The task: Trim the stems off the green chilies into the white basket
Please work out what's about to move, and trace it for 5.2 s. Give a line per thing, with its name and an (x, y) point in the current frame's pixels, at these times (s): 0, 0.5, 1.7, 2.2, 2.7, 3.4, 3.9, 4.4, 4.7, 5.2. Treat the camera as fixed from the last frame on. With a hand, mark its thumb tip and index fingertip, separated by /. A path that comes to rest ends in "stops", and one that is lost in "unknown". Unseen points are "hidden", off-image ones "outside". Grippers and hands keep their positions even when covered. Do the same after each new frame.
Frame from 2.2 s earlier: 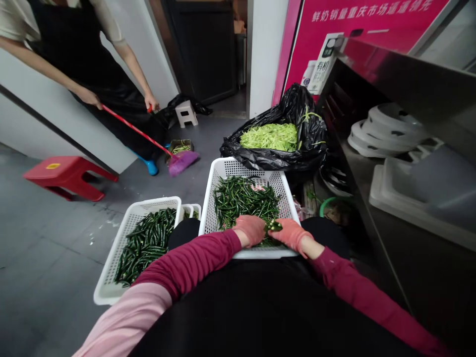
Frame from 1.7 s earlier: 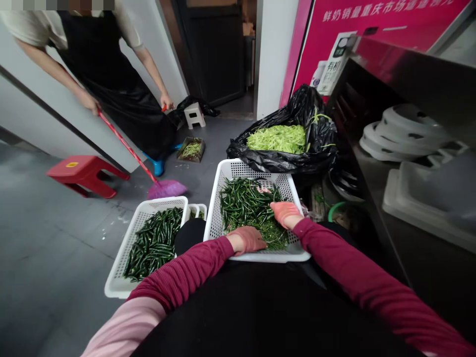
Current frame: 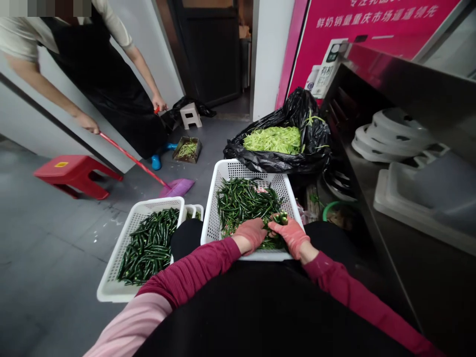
bunch of green chilies: (278, 224) (291, 223) (291, 284) (300, 296) (311, 292) (324, 263) (300, 246) (265, 215) (270, 219) (268, 221)
left hand: (265, 231)/(262, 232) (263, 231)/(259, 233) (250, 275)/(253, 274) (240, 281)/(248, 279) (243, 232)/(259, 229) (260, 241)/(259, 237) (253, 224)/(250, 220) (256, 229)/(255, 225) (253, 204)/(254, 204) (252, 208)/(251, 217)
right hand: (269, 223)/(273, 217) (283, 214)/(286, 218) (308, 297)/(284, 282) (316, 310)/(299, 303) (318, 307)/(296, 291) (316, 276)/(302, 259) (286, 239)/(284, 233) (256, 216)/(258, 210) (258, 218)/(259, 214) (256, 218)/(258, 215)

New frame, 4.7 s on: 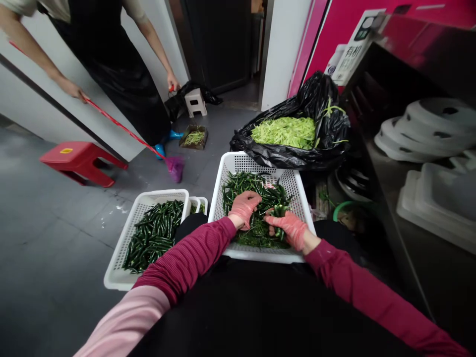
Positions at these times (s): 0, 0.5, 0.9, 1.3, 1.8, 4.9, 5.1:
bunch of green chilies: (280, 219) (278, 221) (283, 228) (269, 232) (300, 226) hidden hidden
left hand: (262, 201)/(262, 202) (261, 206)/(259, 216) unknown
right hand: (267, 217)/(268, 213) (265, 218)/(267, 214) (273, 219)/(274, 218) (260, 223)/(261, 219) (286, 219)/(285, 217) (279, 229)/(276, 226) (273, 217)/(272, 217)

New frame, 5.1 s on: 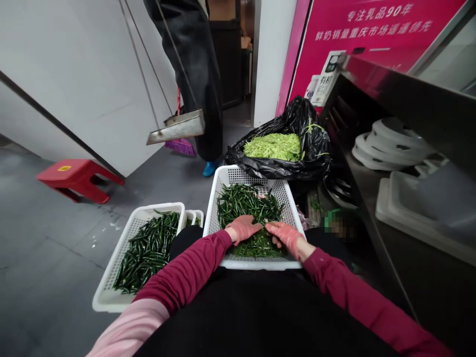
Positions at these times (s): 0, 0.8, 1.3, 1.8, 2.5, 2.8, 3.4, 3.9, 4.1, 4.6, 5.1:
bunch of green chilies: hidden hidden hidden (261, 237) (274, 228) (296, 227) (277, 241) (297, 235) (295, 239) (276, 239) (304, 236)
right hand: (266, 226)/(265, 227) (262, 221)/(261, 238) (255, 231)/(258, 228) (261, 232)/(259, 229) (264, 223)/(266, 226) (287, 212)/(286, 218) (269, 222)/(273, 227) (294, 213)/(296, 222) (289, 219)/(294, 223) (268, 221)/(271, 227) (300, 216)/(302, 221)

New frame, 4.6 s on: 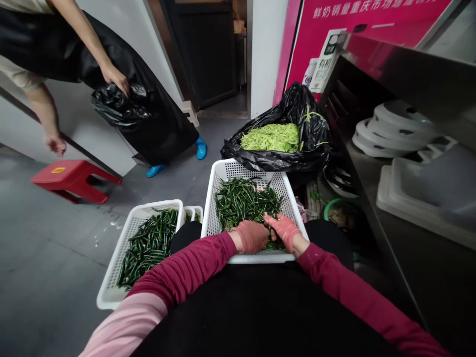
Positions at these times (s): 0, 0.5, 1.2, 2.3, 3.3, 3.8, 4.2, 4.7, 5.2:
bunch of green chilies: (274, 232) (302, 229) (284, 230) (308, 228) (276, 235) (273, 233) (278, 233) (274, 234) (277, 231)
left hand: (265, 242)/(259, 243) (269, 227)/(268, 221) (257, 219)/(256, 225) (271, 222)/(274, 220) (250, 206)/(249, 207) (267, 232)/(261, 235) (260, 225)/(256, 229) (266, 228)/(261, 231) (260, 221)/(260, 231)
right hand: (266, 215)/(269, 221) (298, 208)/(300, 213) (275, 214)/(275, 217) (301, 215)/(302, 213) (264, 224)/(266, 220) (264, 219)/(264, 216) (268, 216)/(268, 217) (265, 218)/(267, 216) (273, 214)/(276, 213)

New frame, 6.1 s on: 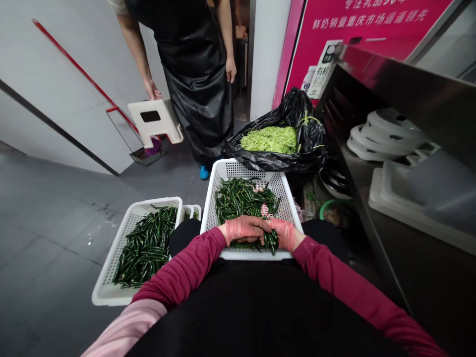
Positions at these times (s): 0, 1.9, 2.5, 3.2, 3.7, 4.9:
bunch of green chilies: (271, 240) (288, 233) (268, 230) (271, 235) (295, 227) (297, 232)
left hand: (265, 234)/(273, 231) (260, 215)/(258, 209) (263, 231)/(258, 236) (262, 238)/(260, 239) unknown
right hand: (260, 224)/(257, 225) (283, 215)/(284, 217) (261, 216)/(262, 214) (265, 220)/(264, 215) (292, 209)/(291, 210) (294, 212)/(291, 218)

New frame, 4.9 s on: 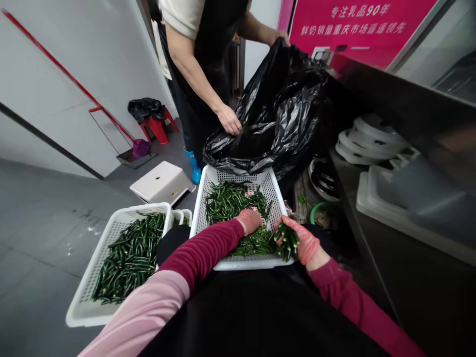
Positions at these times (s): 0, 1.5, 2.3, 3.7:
left hand: (257, 227)/(257, 226) (219, 253)/(222, 253) (252, 226)/(251, 227) (236, 210)/(232, 215)
right hand: (283, 219)/(281, 224) (255, 218)/(253, 217) (256, 224)/(254, 219) (251, 225)/(256, 228)

